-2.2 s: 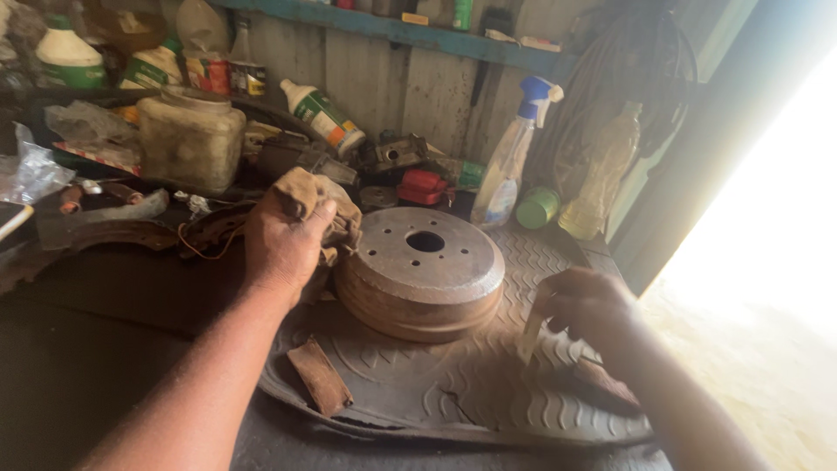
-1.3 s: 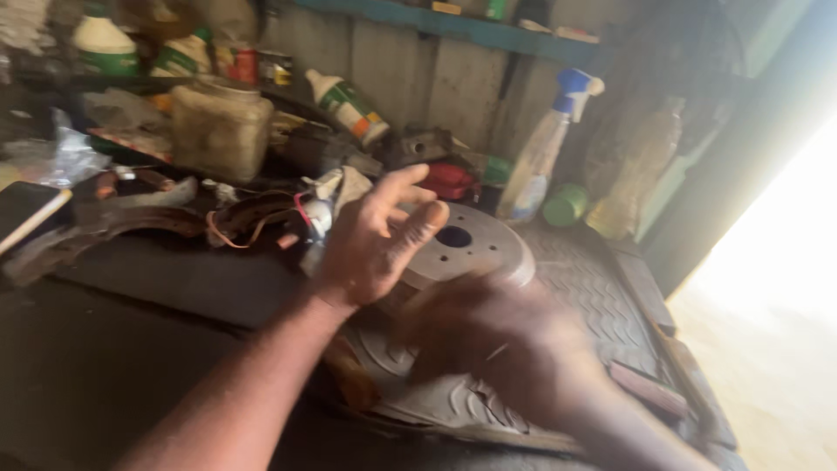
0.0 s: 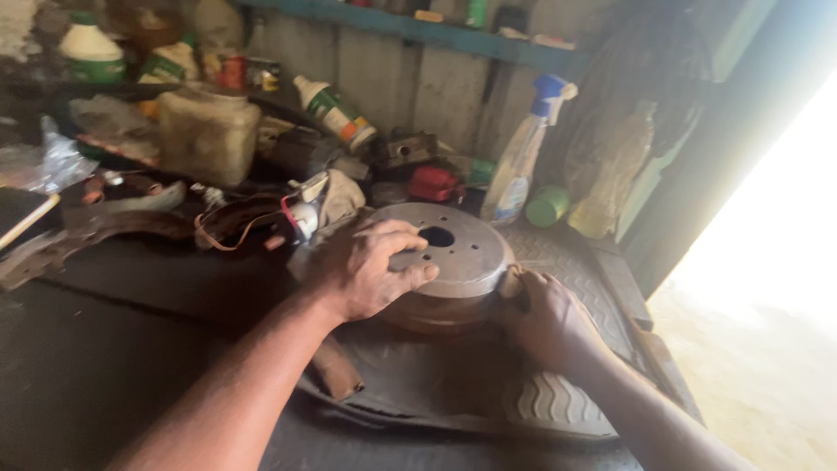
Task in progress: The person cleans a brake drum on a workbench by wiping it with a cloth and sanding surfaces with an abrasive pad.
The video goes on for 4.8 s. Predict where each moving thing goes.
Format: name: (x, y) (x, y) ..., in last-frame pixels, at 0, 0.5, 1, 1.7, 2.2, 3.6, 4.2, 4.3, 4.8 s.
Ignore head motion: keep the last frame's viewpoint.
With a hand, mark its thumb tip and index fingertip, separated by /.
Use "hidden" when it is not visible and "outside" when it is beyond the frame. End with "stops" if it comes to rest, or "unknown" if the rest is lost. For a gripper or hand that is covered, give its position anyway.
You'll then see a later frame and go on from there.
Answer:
dirty brown cloth: (513, 287) (439, 319) (386, 311) (420, 260) (315, 260) stops
reddish-brown piece of sandpaper: (620, 370) (620, 370) (620, 370) (620, 370) hidden (537, 276) (523, 278) (529, 271) (515, 279)
left hand: (432, 274)/(417, 246) (431, 271)/(418, 244) (370, 208)/(359, 200) (437, 262)/(422, 192) (348, 203)/(300, 148) (428, 309)/(415, 237) (434, 309)/(417, 236) stops
right hand: (497, 308)/(513, 297) (414, 369)/(393, 339) (402, 383)/(391, 362) (462, 219)/(437, 198) (589, 355)/(587, 347) (534, 272)/(532, 273) (520, 277)/(514, 278) (524, 264)/(516, 268) (514, 278)/(509, 296)

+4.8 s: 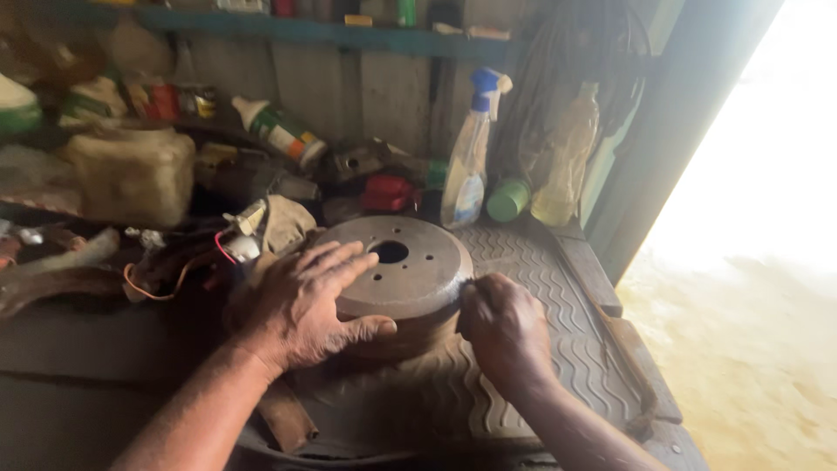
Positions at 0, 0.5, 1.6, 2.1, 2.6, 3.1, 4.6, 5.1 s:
reddish-brown piece of sandpaper: (467, 296) (467, 282) (489, 281) (473, 307) (445, 324) (444, 309) (423, 315) (430, 316)
left hand: (391, 338)/(370, 259) (393, 337)/(368, 258) (364, 289)/(341, 262) stops
right hand: (471, 292)/(470, 310) (475, 276)/(476, 287) (492, 288)/(505, 259) (477, 303)/(488, 300) (477, 311)/(461, 312) (471, 303)/(458, 296) (457, 311)/(446, 309) (458, 314)/(450, 314)

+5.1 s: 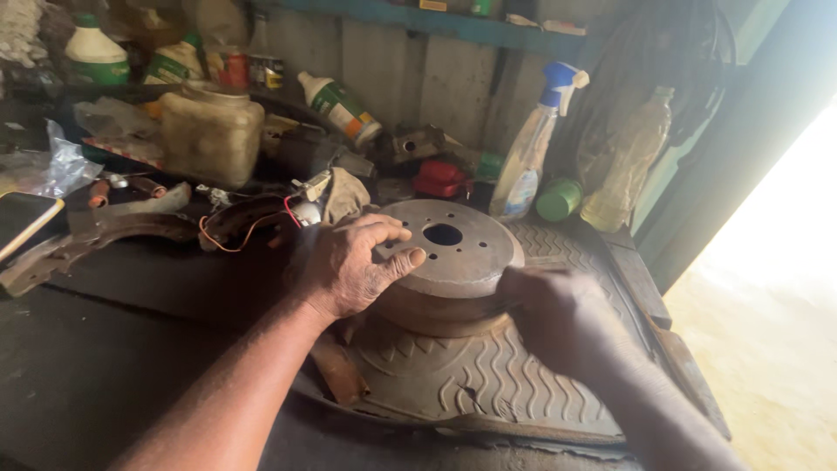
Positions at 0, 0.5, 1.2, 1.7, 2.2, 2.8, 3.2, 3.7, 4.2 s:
reddish-brown piece of sandpaper: (509, 287) (494, 285) (501, 279) (590, 244) (572, 259) (567, 272) (557, 271) (538, 273) (527, 285)
left hand: (420, 258)/(400, 234) (422, 259)/(402, 235) (406, 263)/(384, 221) (406, 307)/(399, 228) stops
right hand: (512, 296)/(503, 295) (500, 299)/(497, 295) (504, 295)/(499, 280) (589, 247)/(598, 243) (587, 260)/(575, 256) (579, 274)/(563, 264) (578, 273)/(556, 270) (546, 277)/(558, 255) (526, 280)/(540, 274)

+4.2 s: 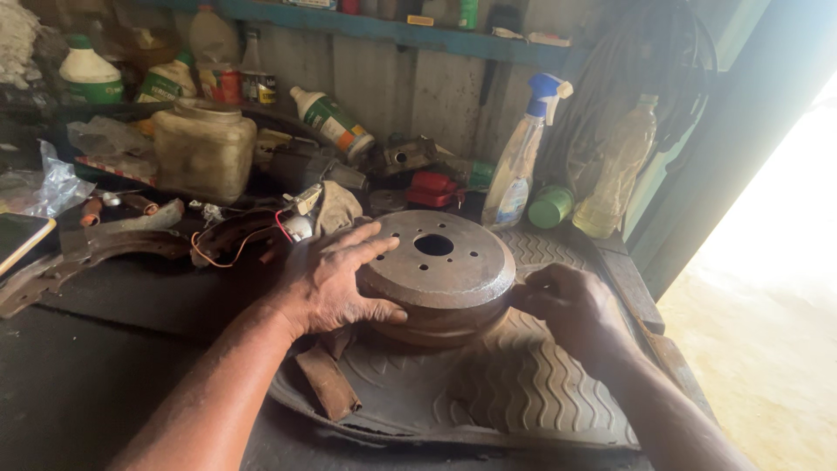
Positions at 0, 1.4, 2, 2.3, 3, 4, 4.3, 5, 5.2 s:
dirty brown cloth: (332, 340) (332, 340) (332, 340) (332, 340) (332, 340) (263, 285) (289, 285) stops
reddish-brown piece of sandpaper: (521, 293) (534, 265) (523, 268) (513, 286) (529, 281) (526, 278) (523, 283) (508, 303) (523, 295)
left hand: (402, 322)/(395, 235) (450, 295)/(428, 247) (436, 276)/(417, 247) (422, 256)/(400, 232) (355, 301)/(372, 222) (346, 263)/(364, 227) (345, 262)/(363, 226) (347, 267)/(374, 232) (418, 282)/(423, 236)
right hand: (519, 288)/(533, 282) (536, 264)/(540, 256) (524, 268)/(527, 262) (513, 285)/(521, 283) (523, 281)/(530, 276) (526, 283)/(527, 278) (529, 288)/(530, 283) (514, 293)/(514, 293) (518, 296)/(517, 289)

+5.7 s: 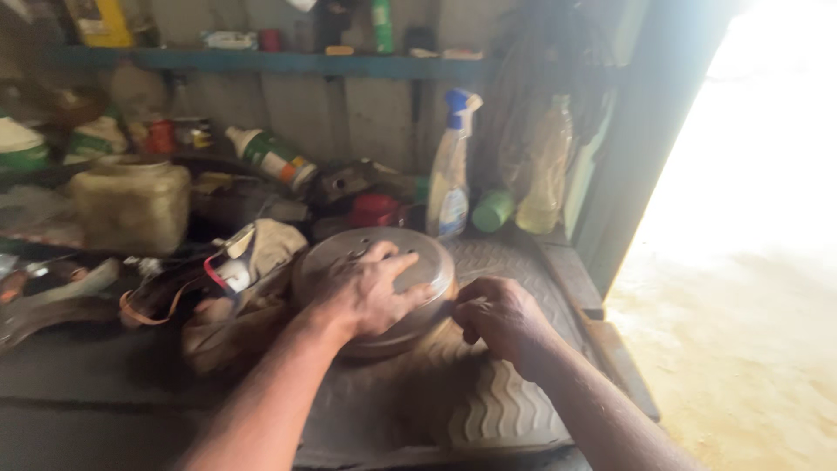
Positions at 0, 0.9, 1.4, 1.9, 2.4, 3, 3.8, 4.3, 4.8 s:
reddish-brown piece of sandpaper: (456, 306) (470, 285) (466, 285) (459, 289) (448, 292) (462, 282) (451, 300) (453, 294) (448, 302)
left hand: (431, 293)/(412, 258) (409, 296)/(390, 263) (409, 295)/(391, 265) (408, 294)/(390, 264) (408, 293)/(389, 262) (406, 292)/(388, 263) stops
right hand: (458, 312)/(457, 310) (472, 289)/(471, 284) (466, 288)/(460, 292) (460, 298)/(453, 295) (450, 308)/(443, 307) (462, 267)/(464, 293) (460, 308)/(453, 308) (456, 293)/(450, 306) (451, 301)/(442, 318)

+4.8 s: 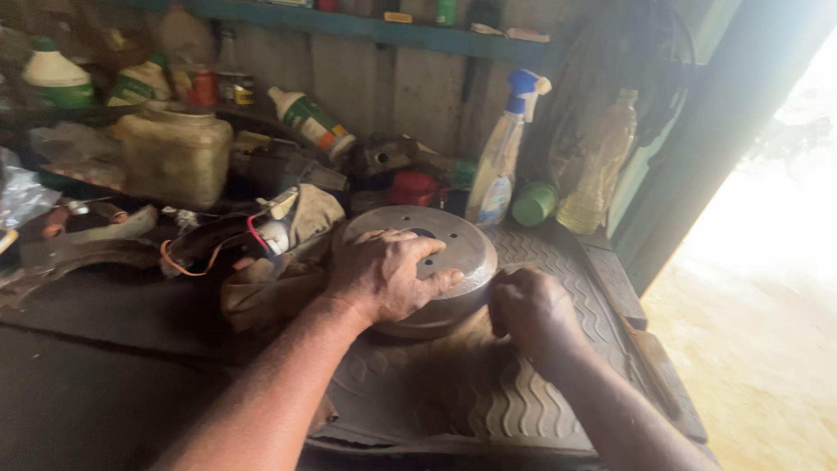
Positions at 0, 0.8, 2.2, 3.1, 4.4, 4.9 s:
reddish-brown piece of sandpaper: (497, 294) (498, 305) (552, 298) (523, 299) (501, 286) (500, 294)
right hand: (501, 294)/(488, 310) (501, 299)/(487, 311) (552, 284)/(560, 253) (517, 308)/(524, 291) (496, 287)/(503, 287) (498, 287)/(508, 284)

